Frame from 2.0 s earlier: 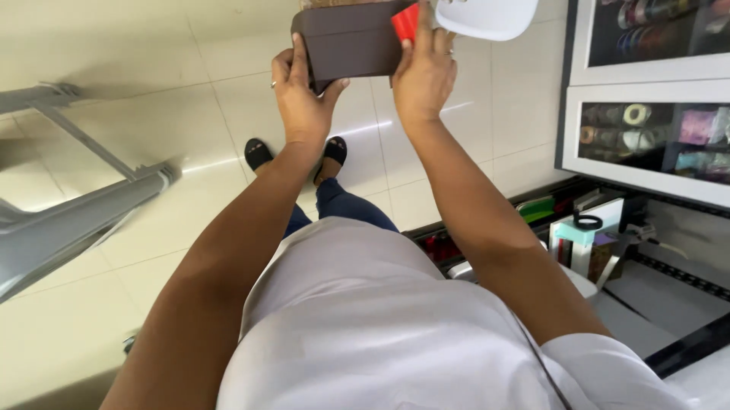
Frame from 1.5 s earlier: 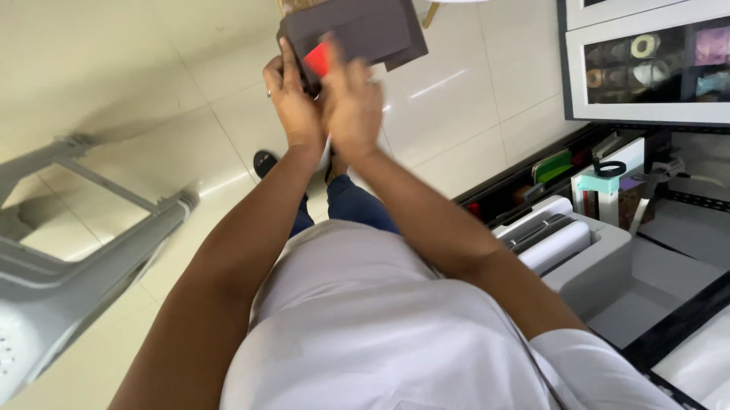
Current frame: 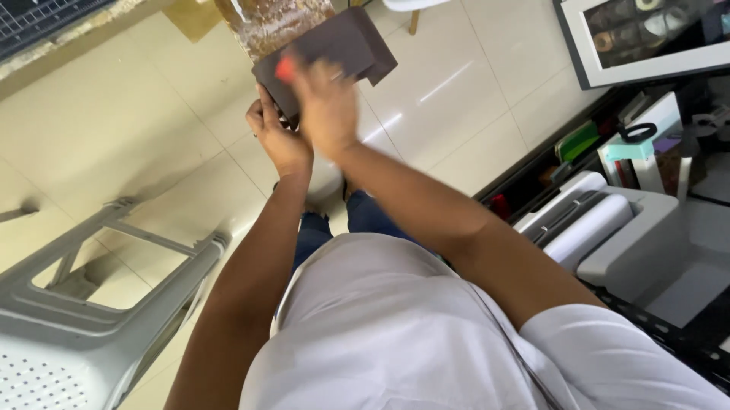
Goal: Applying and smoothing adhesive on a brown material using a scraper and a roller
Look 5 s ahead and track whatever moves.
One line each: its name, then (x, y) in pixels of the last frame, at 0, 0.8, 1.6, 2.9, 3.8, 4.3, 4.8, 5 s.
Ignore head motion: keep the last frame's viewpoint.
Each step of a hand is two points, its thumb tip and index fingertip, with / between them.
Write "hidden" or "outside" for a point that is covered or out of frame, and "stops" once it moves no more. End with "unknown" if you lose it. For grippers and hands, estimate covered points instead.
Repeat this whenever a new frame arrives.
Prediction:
red plastic scraper: (286, 69) (326, 64) (276, 72) (358, 57) (385, 78) (395, 38) (350, 31) (365, 66)
brown covered box: (326, 59) (315, 55) (325, 60) (317, 68) (308, 70) (305, 74) (310, 68) (309, 67)
left hand: (300, 102)/(260, 90) (317, 101)/(259, 80) (315, 101)/(259, 81) (313, 105)/(255, 83) (326, 108)/(273, 86) (342, 91)/(344, 70) (345, 77)/(349, 67) (348, 76)/(350, 65)
right hand: (310, 76)/(304, 43) (364, 56)/(320, 49) (314, 75)/(278, 67) (361, 74)/(353, 41) (378, 74)/(374, 61) (395, 46)/(395, 23) (373, 27)/(351, 27) (390, 49)/(365, 55)

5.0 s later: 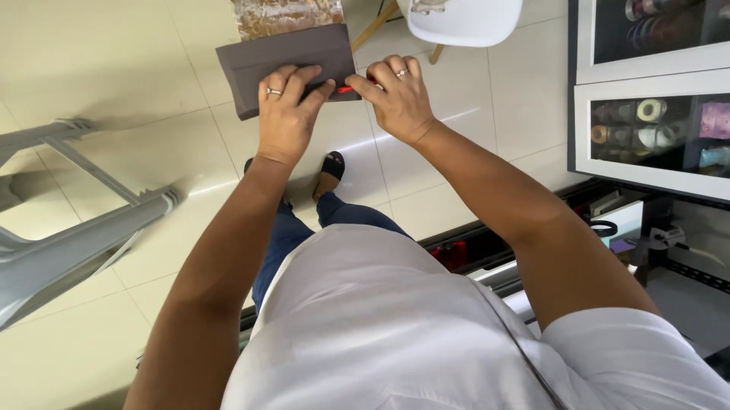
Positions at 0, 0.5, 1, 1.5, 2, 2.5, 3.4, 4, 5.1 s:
red plastic scraper: (347, 89) (342, 33) (375, 59) (375, 56) (364, 28) (348, 79) (298, 78) (232, 89) (227, 55)
left hand: (328, 92)/(331, 83) (330, 91)/(335, 81) (328, 91)/(330, 76) (328, 89)/(331, 74) (332, 87)/(332, 72) (327, 89)/(329, 72) (260, 122)/(231, 80) (234, 120)/(236, 89) (265, 109)/(237, 95)
right hand: (377, 82)/(350, 79) (369, 46)/(345, 31) (375, 57)/(374, 42) (372, 58)/(370, 49) (362, 25)/(361, 13) (338, 64)/(334, 65) (278, 87)/(292, 33) (264, 88)/(226, 80) (252, 64)/(218, 46)

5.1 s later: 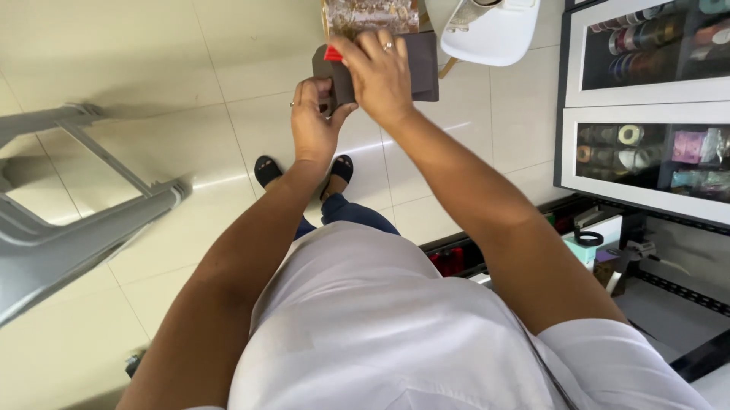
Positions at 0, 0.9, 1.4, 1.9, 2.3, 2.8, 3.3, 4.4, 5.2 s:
red plastic scraper: (334, 52) (347, 55) (427, 81) (368, 88) (360, 82) (372, 71) (457, 80) (439, 89) (427, 87)
brown covered box: (376, 68) (385, 62) (376, 70) (384, 71) (385, 70) (387, 70) (391, 68) stops
left hand: (352, 104)/(330, 89) (334, 97)/(329, 87) (353, 104)/(329, 84) (344, 100)/(330, 83) (347, 104)/(330, 84) (343, 108)/(333, 87) (354, 105)/(331, 81) (407, 95)/(409, 76) (389, 89)/(400, 82)
right hand: (353, 62)/(331, 43) (361, 75)/(368, 40) (418, 90)/(431, 66) (380, 100)/(389, 75) (379, 102)/(386, 73) (376, 91)/(387, 62) (450, 90)/(462, 70) (451, 87)/(440, 84) (444, 79)/(432, 69)

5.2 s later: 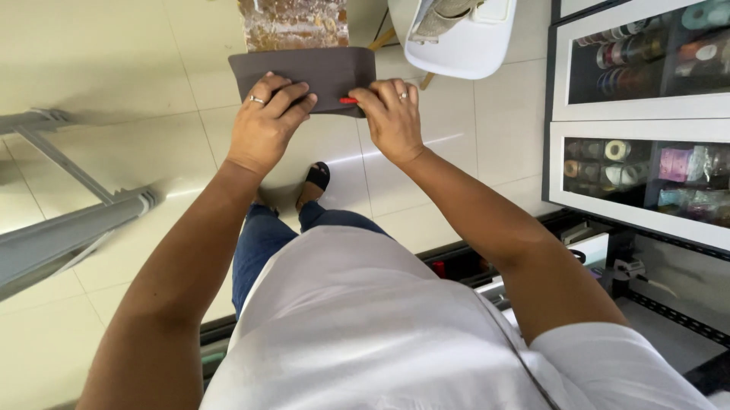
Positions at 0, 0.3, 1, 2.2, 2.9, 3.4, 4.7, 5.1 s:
red plastic scraper: (349, 100) (344, 79) (313, 58) (331, 62) (350, 69) (278, 82) (303, 67) (293, 69)
brown covered box: (303, 82) (300, 80) (294, 79) (286, 76) (290, 78) (279, 77) (282, 79) (288, 81)
left hand: (303, 102)/(311, 95) (303, 103)/(310, 94) (295, 103)/(289, 86) (268, 119)/(217, 56) (234, 107)/(219, 63) (256, 114)/(219, 65) (269, 118)/(209, 62) (268, 118)/(213, 61)
right hand: (368, 92)/(352, 81) (361, 77)/(347, 69) (326, 62)/(313, 45) (332, 79)/(340, 45) (343, 84)/(351, 48) (306, 81)/(279, 65) (323, 81)/(304, 39) (306, 81)/(302, 40)

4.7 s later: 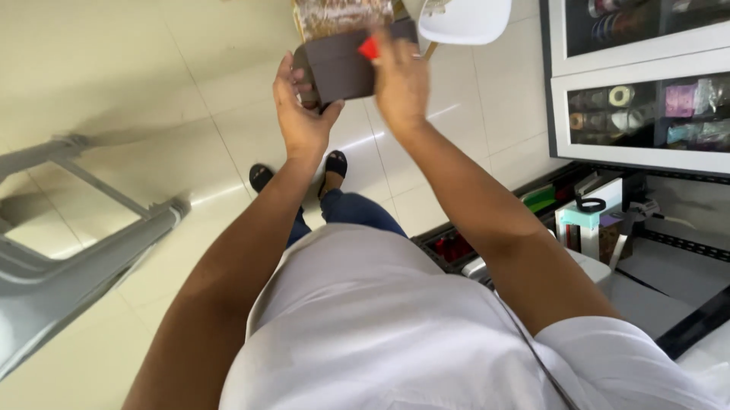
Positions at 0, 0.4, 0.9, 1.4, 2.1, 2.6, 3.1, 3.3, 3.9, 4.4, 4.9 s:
red plastic scraper: (371, 48) (359, 52) (402, 41) (382, 49) (334, 76) (318, 65) (409, 52) (332, 57) (372, 46) (329, 82) (414, 62)
left hand: (341, 103)/(287, 56) (339, 102)/(289, 55) (341, 102)/(289, 54) (341, 101)/(289, 54) (342, 100)/(288, 54) (341, 102)/(285, 55) (340, 101)/(285, 55) (336, 99)/(287, 55) (323, 91)/(287, 53) (310, 87)/(288, 53) (341, 102)/(293, 50)
right hand: (387, 60)/(375, 21) (369, 62)/(371, 21) (394, 58)/(408, 19) (401, 57)/(386, 27) (364, 73)/(334, 58) (344, 71)/(322, 59) (404, 56)/(416, 23) (346, 67)/(351, 30) (373, 64)/(385, 32) (344, 94)/(347, 63) (407, 78)/(419, 47)

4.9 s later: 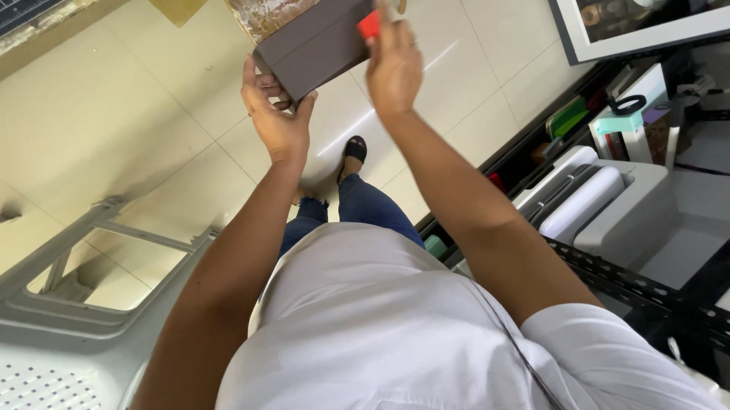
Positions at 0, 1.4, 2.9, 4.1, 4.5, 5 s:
red plastic scraper: (371, 26) (394, 16) outside (369, 2) (358, 9) (284, 54)
left hand: (312, 95)/(246, 61) (345, 70)/(336, 48) (331, 69)/(315, 50) (326, 87)/(257, 57) (309, 102)/(246, 65) (279, 112)/(245, 69)
right hand: (370, 45)/(370, 9) (397, 25)/(386, 1) outside (371, 17)/outside (355, 19)/outside (303, 56)/(299, 16)

